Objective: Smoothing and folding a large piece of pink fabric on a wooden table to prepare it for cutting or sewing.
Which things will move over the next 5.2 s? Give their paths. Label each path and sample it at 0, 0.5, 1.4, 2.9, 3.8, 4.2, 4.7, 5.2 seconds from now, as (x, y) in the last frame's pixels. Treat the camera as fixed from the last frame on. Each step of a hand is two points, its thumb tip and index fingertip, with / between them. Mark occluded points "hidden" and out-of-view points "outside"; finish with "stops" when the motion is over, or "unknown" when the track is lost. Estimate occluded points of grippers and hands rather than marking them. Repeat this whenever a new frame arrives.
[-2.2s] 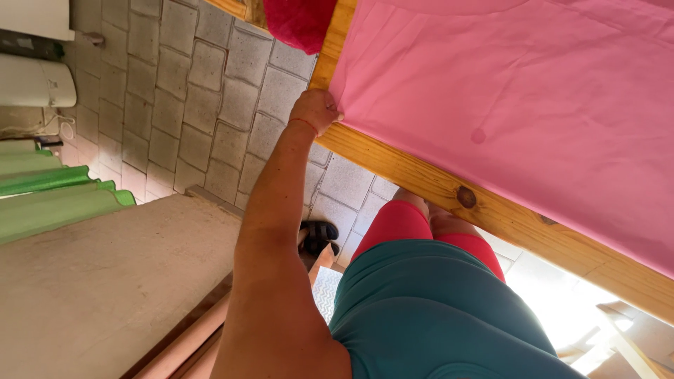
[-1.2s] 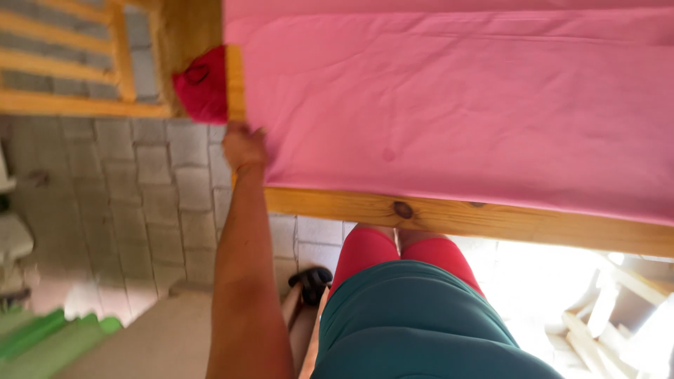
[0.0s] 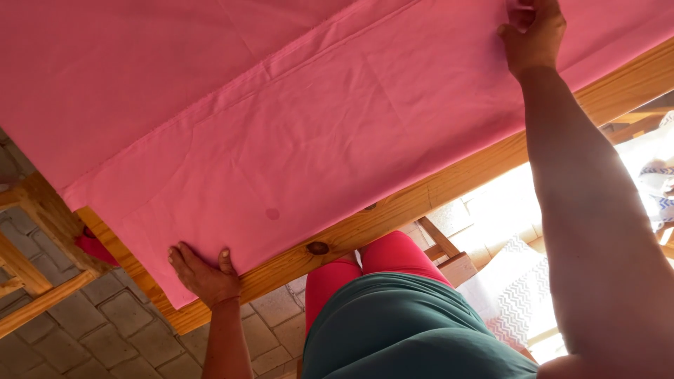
cut pink fabric garment panel: (342, 128) (350, 130) (350, 130) (358, 132) (356, 126) (358, 135) (353, 143) (351, 141)
left hand: (225, 249)/(178, 244) (360, 261)/(370, 224) (348, 225)/(331, 178) (303, 83)/(305, 79) (311, 78)/(316, 71) (283, 97)/(284, 80) (247, 115)/(247, 120) (244, 115)/(247, 119)
right hand: (506, 27)/(515, 1) (408, 232)/(387, 202) (435, 176)/(434, 131) (392, 33)/(391, 32) (398, 26)/(400, 34) (413, 31)/(417, 22) (435, 16)/(440, 15) (433, 11)/(438, 12)

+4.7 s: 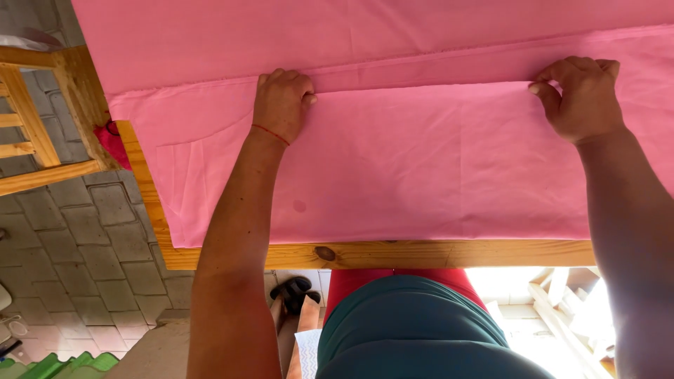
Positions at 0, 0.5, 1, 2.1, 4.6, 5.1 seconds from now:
cut pink fabric garment panel: (392, 163) (391, 160) (396, 161) (399, 161) (377, 155) (377, 155)
left hand: (305, 95)/(305, 101) (302, 92)/(304, 97) (278, 103)/(281, 100) (253, 110)/(252, 109) (280, 114)/(268, 102) (344, 262)/(373, 224)
right hand: (534, 83)/(539, 85) (534, 76)/(538, 79) (592, 88)/(598, 85) (591, 96)/(617, 99) unknown

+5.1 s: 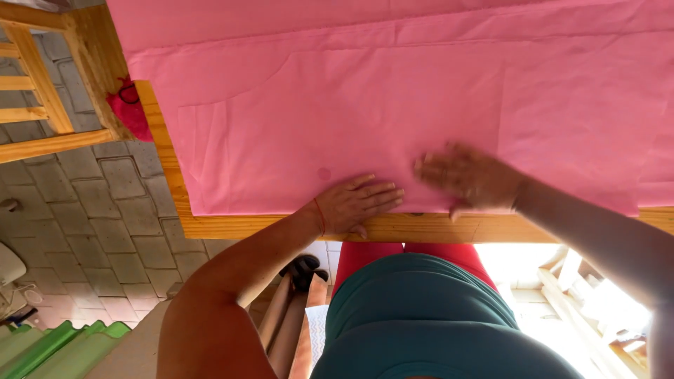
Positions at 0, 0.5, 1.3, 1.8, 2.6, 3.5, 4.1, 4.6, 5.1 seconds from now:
left hand: (368, 242)/(402, 204) (373, 252)/(409, 214) (376, 254)/(406, 222) (379, 252)/(393, 203) (422, 258)/(438, 222) (481, 246)/(491, 204) (496, 241)/(496, 193) (489, 241)/(491, 194) (479, 242)/(491, 195)
right hand: (447, 223)/(418, 177) (443, 161)/(424, 101) (425, 220)/(378, 182) (409, 150)/(391, 86) (459, 221)/(412, 186) (506, 164)/(469, 113) (522, 237)/(500, 189) (623, 160)/(659, 132) (590, 165)/(613, 167)

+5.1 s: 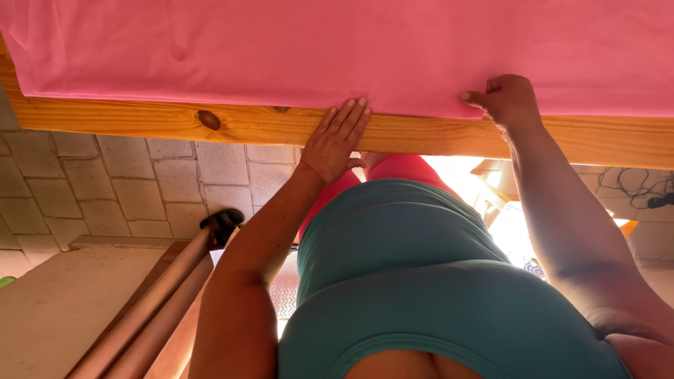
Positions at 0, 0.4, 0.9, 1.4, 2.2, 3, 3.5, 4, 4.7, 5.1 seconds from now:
cut pink fabric garment panel: (290, 26) (294, 25) (298, 27) (299, 34) (298, 38) (295, 31) (298, 38) (298, 38) (286, 45) (289, 46)
left hand: (362, 165)/(369, 111) (367, 161)/(368, 109) (377, 158)/(369, 107) (367, 160)/(371, 105) (376, 162)/(377, 109) (403, 169)/(426, 114) (423, 172)/(459, 119) (403, 140)/(418, 107) (314, 104)/(321, 115) (319, 109)/(325, 117)
right hand: (467, 97)/(484, 100) (464, 80)/(472, 85) (471, 63)/(492, 77) (471, 90)/(490, 98) (468, 104)/(483, 97) (473, 104)/(490, 92) (482, 123)/(486, 101) (444, 157)/(465, 108) (394, 113)/(387, 109) (390, 111)/(388, 112)

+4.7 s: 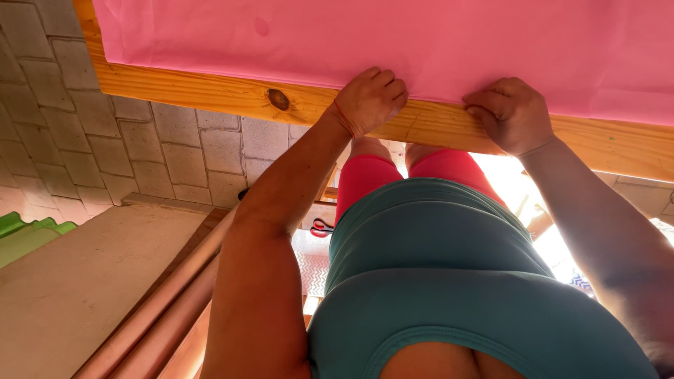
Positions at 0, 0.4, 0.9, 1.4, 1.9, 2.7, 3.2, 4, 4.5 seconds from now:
cut pink fabric garment panel: (369, 19) (370, 19) (375, 17) (376, 13) (375, 13) (376, 11) (375, 11) (375, 5) outside
left hand: (388, 86)/(394, 98) (391, 92)/(396, 100) (404, 91)/(399, 99) (409, 91)/(404, 96) (396, 79)/(405, 83) (404, 87)/(399, 92) (404, 90)/(400, 96) (424, 154)/(457, 94) (472, 152)/(516, 87)
right hand: (474, 103)/(468, 97) (470, 100)/(468, 101) (460, 104)/(471, 103) (456, 102)/(466, 96) (448, 99)/(469, 93) (463, 96)/(472, 100) (461, 99)/(469, 102) (548, 107)/(545, 105) outside/(611, 7)

